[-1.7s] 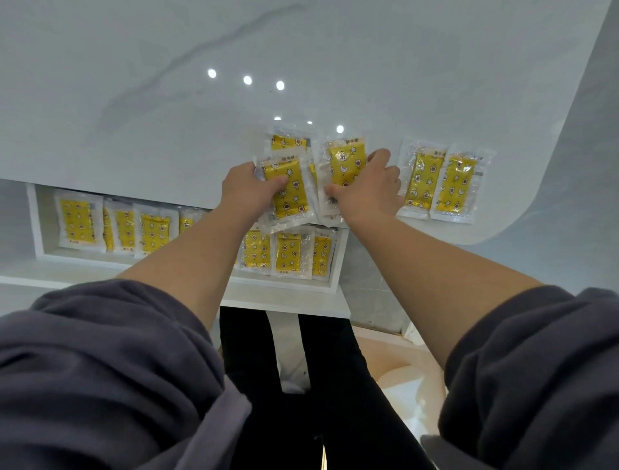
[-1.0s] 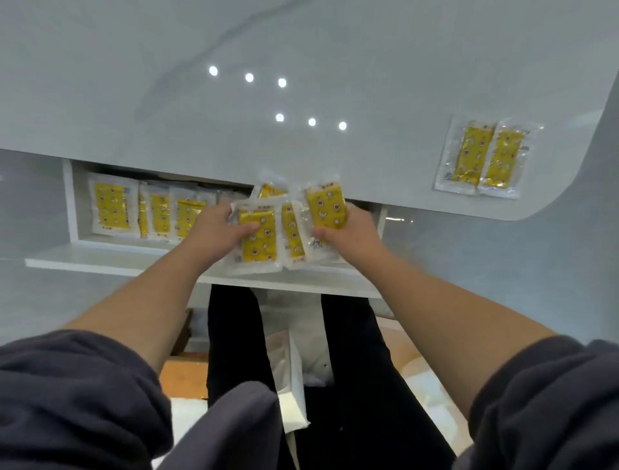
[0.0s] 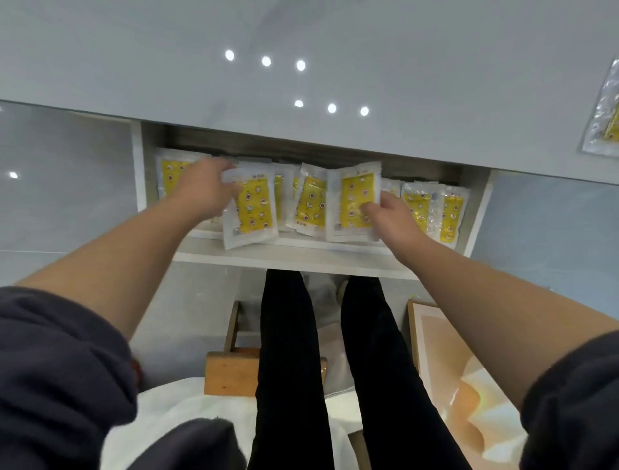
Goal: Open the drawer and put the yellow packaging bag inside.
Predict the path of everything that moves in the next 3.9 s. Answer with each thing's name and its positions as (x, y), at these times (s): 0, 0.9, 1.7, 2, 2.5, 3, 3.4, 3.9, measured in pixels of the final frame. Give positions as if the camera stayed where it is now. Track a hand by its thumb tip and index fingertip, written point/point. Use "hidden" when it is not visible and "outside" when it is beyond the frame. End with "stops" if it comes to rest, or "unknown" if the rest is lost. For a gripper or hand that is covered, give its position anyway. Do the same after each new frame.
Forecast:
bunch of yellow packets: (252, 204) (199, 186) stops
bunch of yellow packets: (355, 201) (369, 209) (430, 213) hidden hidden hidden hidden hidden
yellow packet with clear edges: (609, 118) (609, 118) (609, 118) (609, 118) (598, 114) (562, 132) (434, 209) (406, 204)
yellow packet with clear edges: outside outside outside outside outside outside (543, 207) (437, 219)
left hand: (241, 183)/(235, 166) (270, 215)/(275, 155) (370, 206)/(352, 177) (571, 162)/(548, 163) (614, 108)/(616, 49) (547, 105)/(555, 100) (445, 197)/(446, 195) (398, 181)/(398, 184)
right hand: (364, 205)/(358, 206) (359, 223)/(370, 167) (435, 208)/(428, 181) outside/(610, 155) outside (605, 117)/outside (530, 184)/(540, 181) (447, 204)/(450, 206)

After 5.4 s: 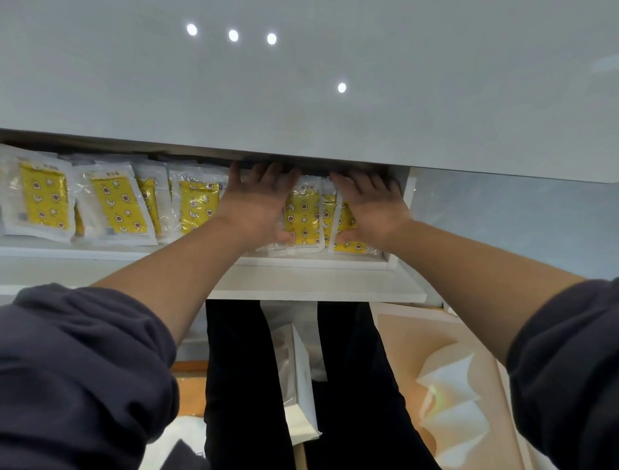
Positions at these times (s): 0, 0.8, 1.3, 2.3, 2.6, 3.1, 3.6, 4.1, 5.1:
left hand: (294, 237)/(295, 164) (310, 234)/(313, 170) (291, 219)/(286, 165) (241, 203)/(227, 156) (140, 235)/(122, 147) (127, 234)/(123, 152) (138, 235)/(130, 155) (66, 212)/(59, 140) (152, 214)/(142, 158)
right hand: (335, 241)/(333, 171) (341, 240)/(326, 173) (310, 221)/(320, 170) (261, 198)/(274, 162) (193, 232)/(186, 153) (194, 235)/(174, 154) (181, 234)/(161, 155) (146, 223)/(130, 151) (145, 206)/(163, 156)

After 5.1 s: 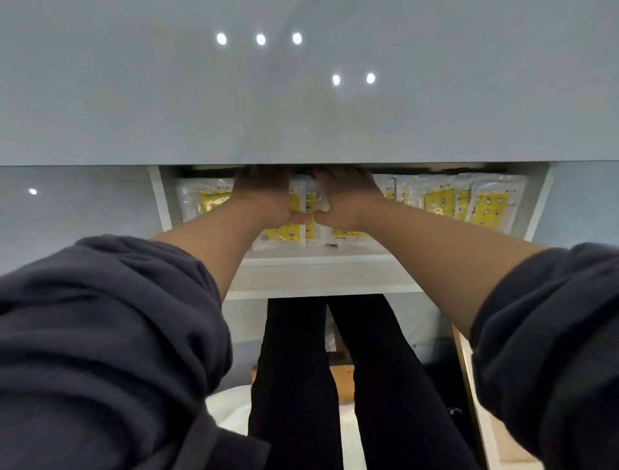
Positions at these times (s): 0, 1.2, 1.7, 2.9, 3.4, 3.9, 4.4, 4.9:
left hand: (313, 222)/(291, 173) (388, 287)/(373, 241) (435, 251)/(419, 216) (381, 178)/(353, 167) (314, 173)/(293, 163) (298, 192)/(280, 178) (251, 188)/(229, 176) (287, 225)/(280, 178)
right hand: (308, 215)/(312, 169) (453, 261)/(442, 226) (498, 235)/(491, 193) (403, 186)/(404, 158) (342, 189)/(345, 167) (310, 202)/(312, 173) (292, 198)/(292, 172) (335, 240)/(321, 201)

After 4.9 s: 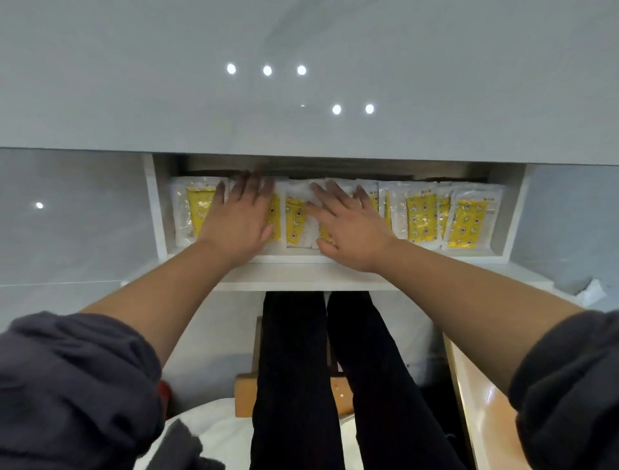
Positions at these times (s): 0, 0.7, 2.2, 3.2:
white drawer: (334, 257) (335, 256) (336, 221) (334, 171)
left hand: (272, 221)/(267, 176) (283, 278)/(301, 247) (294, 252)/(333, 170) (294, 178)/(330, 75)
right hand: (317, 237)/(306, 200) (395, 278)/(372, 247) (398, 249)/(370, 182) (397, 181)/(365, 109)

